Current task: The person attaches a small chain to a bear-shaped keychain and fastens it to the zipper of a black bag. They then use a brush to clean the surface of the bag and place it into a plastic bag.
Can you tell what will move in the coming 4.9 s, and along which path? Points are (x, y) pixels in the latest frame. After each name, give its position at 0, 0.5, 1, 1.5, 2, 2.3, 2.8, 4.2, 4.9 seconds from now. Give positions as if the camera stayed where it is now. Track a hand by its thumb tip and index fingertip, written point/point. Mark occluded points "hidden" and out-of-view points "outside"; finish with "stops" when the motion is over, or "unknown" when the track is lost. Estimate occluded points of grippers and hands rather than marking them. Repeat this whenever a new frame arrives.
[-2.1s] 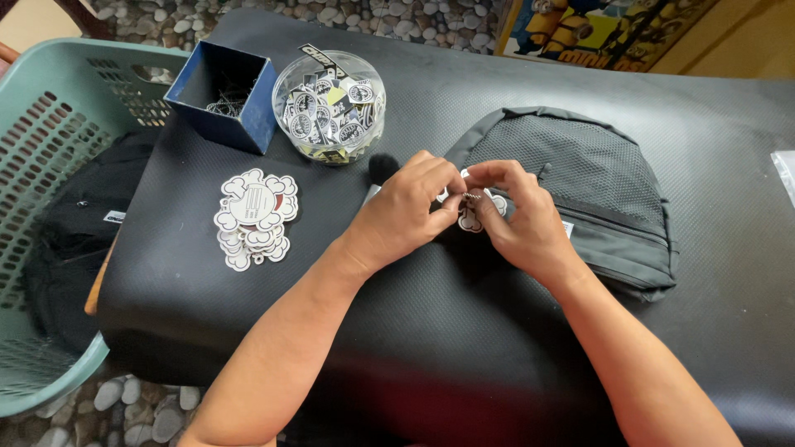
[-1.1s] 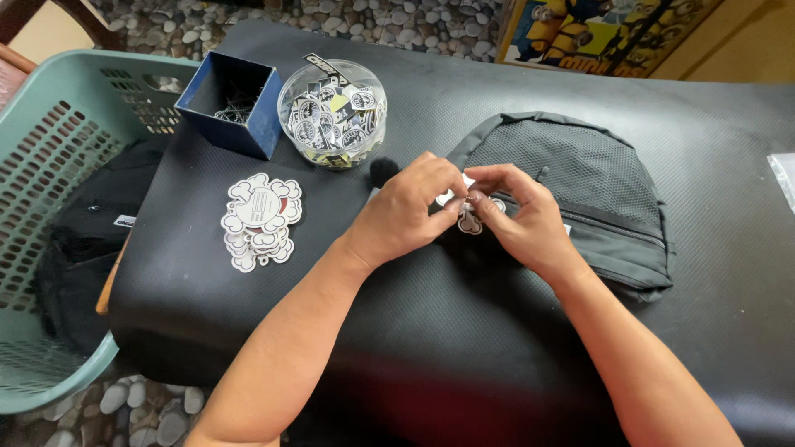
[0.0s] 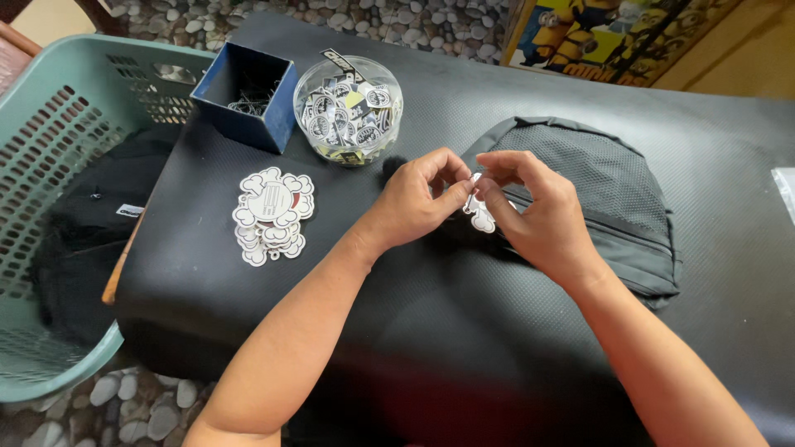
left hand: (471, 189)/(468, 186) (468, 189)/(462, 186) (461, 188)/(457, 184) (473, 188)/(471, 176) (473, 188)/(472, 178) (477, 195)/(479, 186) (473, 194)/(474, 186) (472, 206)/(472, 192) (466, 198)/(468, 186)
right hand: (483, 182)/(482, 163) (487, 188)/(484, 168) (492, 192)/(488, 173) (492, 186)/(491, 168) (488, 183)/(489, 171) (486, 182)/(486, 169) (490, 182)/(485, 166) (474, 202)/(476, 200) (464, 210)/(470, 191)

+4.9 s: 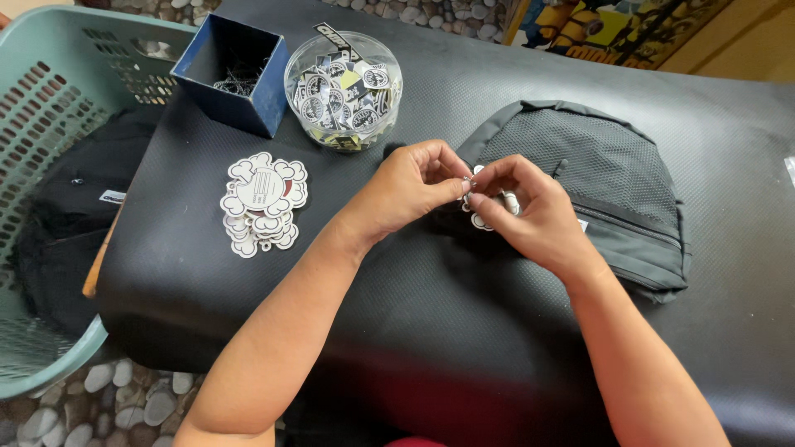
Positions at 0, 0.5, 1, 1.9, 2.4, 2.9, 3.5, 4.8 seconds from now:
right hand: (468, 201)/(474, 180) (467, 192)/(472, 177) (473, 182)/(469, 177) (467, 192)/(471, 184) (465, 186)/(474, 176) (475, 179)/(476, 174) (473, 178)/(478, 175) (460, 194)/(464, 176)

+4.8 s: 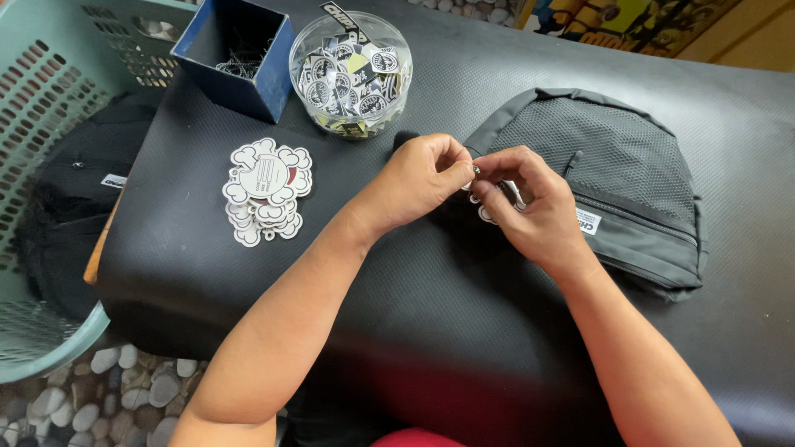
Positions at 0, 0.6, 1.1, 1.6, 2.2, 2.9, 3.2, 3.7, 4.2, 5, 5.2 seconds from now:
left hand: (475, 167)/(468, 174) (473, 167)/(468, 172) (472, 166)/(467, 173) (474, 166)/(469, 174) (472, 167)/(466, 174) (471, 166)/(467, 172) (472, 168)/(470, 173) (471, 168)/(469, 172) (470, 167)/(466, 170) (473, 162)/(476, 157) (483, 175)/(488, 168)
right hand: (470, 185)/(475, 166) (477, 177)/(487, 157) (480, 176)/(489, 167) (482, 176)/(488, 165) (488, 176)/(494, 166) (491, 180)/(491, 172) (470, 187)/(486, 166) (481, 177)/(488, 172) (489, 174)/(498, 171) stops

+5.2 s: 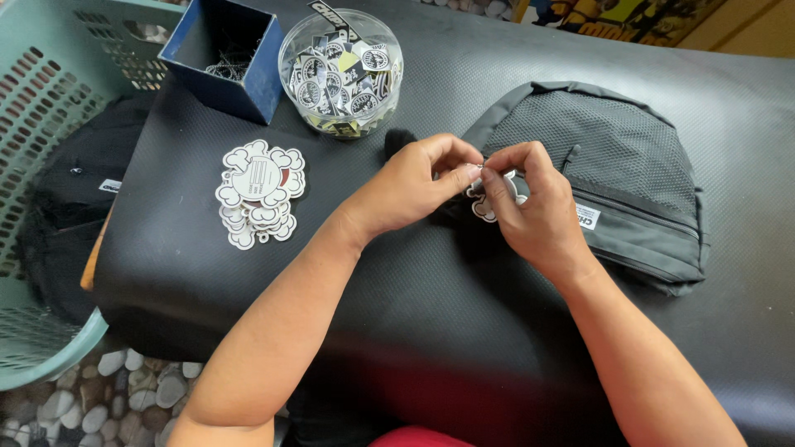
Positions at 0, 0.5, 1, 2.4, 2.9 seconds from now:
right hand: (487, 171)/(495, 165) (477, 174)/(484, 162) (484, 166)/(490, 168) (489, 173)/(492, 165) (493, 203)/(492, 153)

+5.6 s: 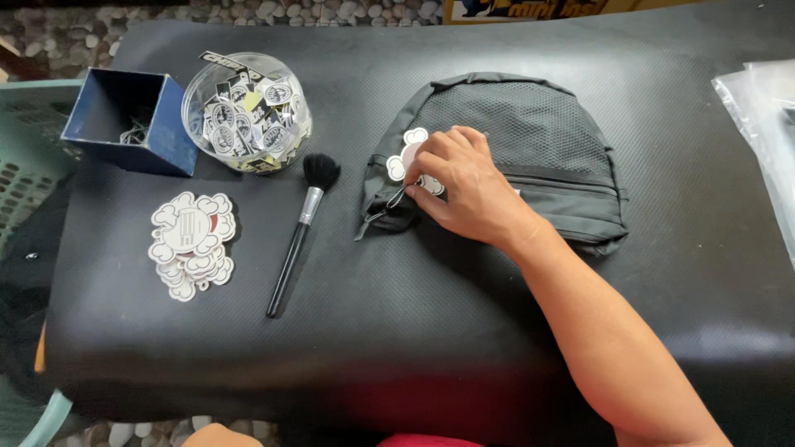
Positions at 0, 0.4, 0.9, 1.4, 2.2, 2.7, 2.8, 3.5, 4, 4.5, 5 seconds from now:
white bear-shaped keychain tag with small chain: (417, 161) (413, 163) (412, 164) (411, 170) (405, 184) stops
left hand: outside (402, 197)/(384, 183) (394, 186)/(388, 189) (391, 183)/(395, 171) (391, 178)/(390, 179) (392, 178)/(386, 177) (393, 181)/(387, 180) (392, 183)/(389, 181) (398, 187)/(394, 188) (395, 186)/(392, 186) (391, 194)/(387, 191)
right hand: (408, 193)/(415, 184) (410, 183)/(414, 183) (409, 191)/(407, 173) (409, 187)/(412, 166) (403, 188)/(405, 174) (404, 185)/(406, 175) (404, 184)/(407, 175) (401, 180)/(408, 176) (407, 179)/(412, 181) (408, 188)/(413, 188) (404, 188)/(412, 188)

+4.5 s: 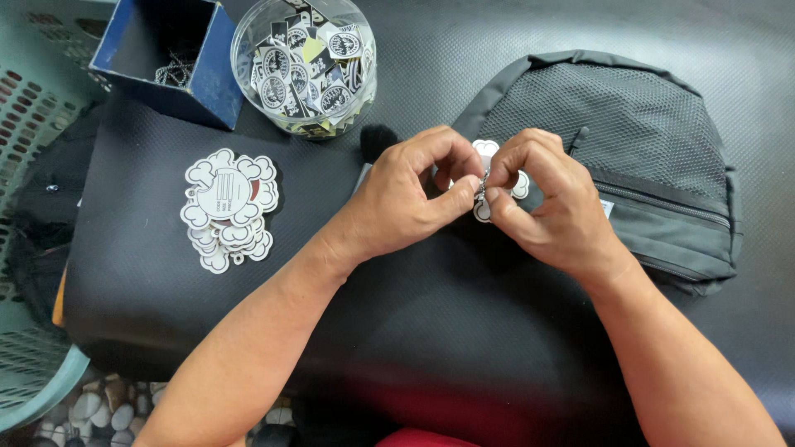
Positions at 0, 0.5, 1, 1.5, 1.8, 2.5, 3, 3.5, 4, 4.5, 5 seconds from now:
left hand: (481, 182)/(476, 180) (477, 192)/(473, 188) (474, 186)/(460, 192) (479, 188)/(471, 193) (484, 184)/(475, 189) (478, 183)/(469, 185) (476, 175)/(462, 191) (483, 181)/(482, 191) (484, 178)/(484, 186) (486, 185)/(482, 195) (485, 180)/(482, 186)

